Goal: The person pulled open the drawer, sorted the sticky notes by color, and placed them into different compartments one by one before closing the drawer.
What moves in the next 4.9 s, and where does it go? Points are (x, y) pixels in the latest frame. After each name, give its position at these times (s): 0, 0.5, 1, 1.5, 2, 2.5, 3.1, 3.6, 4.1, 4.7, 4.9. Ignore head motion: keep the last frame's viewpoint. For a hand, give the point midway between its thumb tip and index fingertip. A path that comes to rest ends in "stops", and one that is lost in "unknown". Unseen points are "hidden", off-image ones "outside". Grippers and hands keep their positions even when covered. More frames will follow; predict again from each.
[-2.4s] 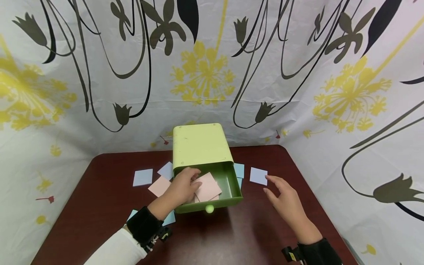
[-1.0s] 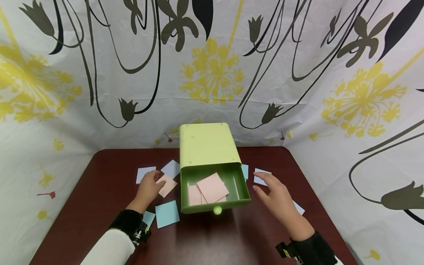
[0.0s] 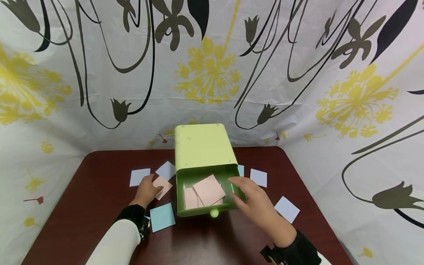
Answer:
pink sticky note pad: (161, 187) (161, 186) (162, 187) (162, 187) (162, 188) (163, 192) (163, 195) (162, 195) (161, 194) (153, 182) (155, 179)
left hand: (159, 182) (161, 181) (161, 182) (163, 182) (163, 183) (163, 188) (161, 189) (160, 189) (156, 187) (146, 175) (147, 170)
right hand: (232, 190) (221, 197) (217, 201) (219, 201) (221, 201) (228, 203) (239, 203) (242, 203) (250, 204) (255, 203) (258, 203)

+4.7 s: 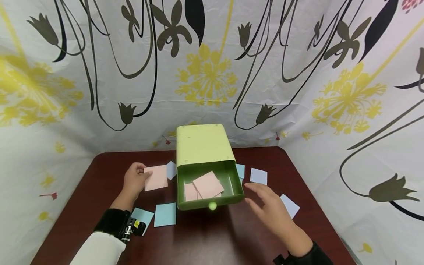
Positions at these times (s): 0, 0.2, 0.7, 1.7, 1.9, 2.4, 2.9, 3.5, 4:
pink sticky note pad: (156, 177) (157, 174) (183, 171) (225, 185) (225, 185) (223, 185) (221, 185) stops
left hand: (149, 171) (150, 166) (177, 162) (223, 178) (223, 177) (223, 177) (219, 178) (213, 172) (175, 152)
right hand: (248, 195) (251, 194) (262, 195) (274, 199) (276, 200) unknown

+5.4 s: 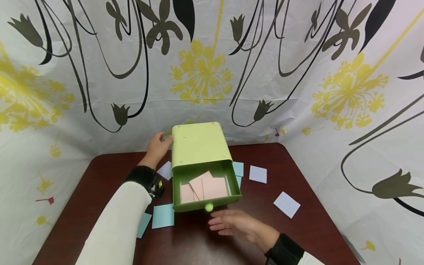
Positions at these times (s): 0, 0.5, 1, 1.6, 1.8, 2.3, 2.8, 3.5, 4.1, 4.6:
green drawer with round knob: (206, 187) (206, 187) (206, 186) (206, 184) (206, 181) (203, 174) (202, 170) stops
left hand: (169, 134) (176, 129) (178, 128) (179, 129) (178, 130) (178, 130) (179, 130) (178, 129) (178, 128) (172, 126)
right hand: (216, 219) (213, 211) (210, 208) (210, 203) (209, 195) (205, 181) (204, 173) (202, 171) (204, 172) (211, 178)

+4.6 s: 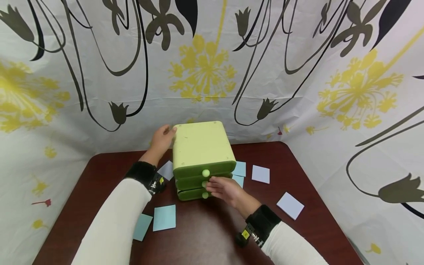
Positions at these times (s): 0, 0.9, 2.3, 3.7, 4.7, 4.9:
green drawer with round knob: (203, 182) (203, 182) (204, 187) (205, 198) stops
left hand: (173, 125) (170, 159) (179, 163) (179, 163) (176, 169) (172, 176)
right hand: (213, 180) (210, 186) (205, 190) (208, 216) (211, 225) (216, 226)

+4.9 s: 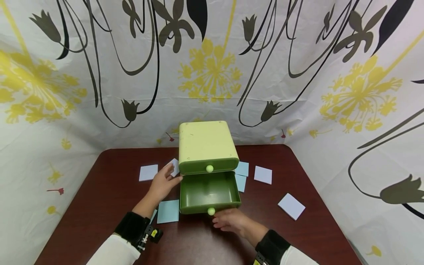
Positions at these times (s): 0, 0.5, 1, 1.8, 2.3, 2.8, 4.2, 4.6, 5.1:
lavender sticky note pad: (291, 207) (291, 207) (291, 207) (291, 205) (291, 205) (290, 208) (267, 192) (250, 183) (222, 187)
left hand: (178, 170) (175, 184) (195, 196) (236, 220) (237, 231) (236, 231) (215, 219) (207, 216) (204, 215)
right hand: (218, 220) (243, 214) (272, 197) (291, 198) (293, 202) (293, 207) (274, 188) (255, 180) (228, 184)

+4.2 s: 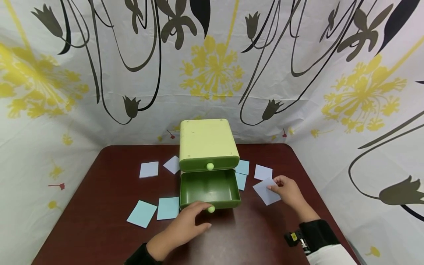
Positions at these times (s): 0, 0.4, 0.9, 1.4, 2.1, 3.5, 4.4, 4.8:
lavender sticky note pad: (268, 191) (251, 182) (223, 185) (212, 190) (213, 190) stops
left hand: (215, 217) (208, 213) (204, 213) (205, 213) (206, 214) (220, 221) (231, 225) (231, 226)
right hand: (274, 187) (256, 179) (228, 183) (216, 186) (219, 182) (223, 185) (269, 171) (274, 172)

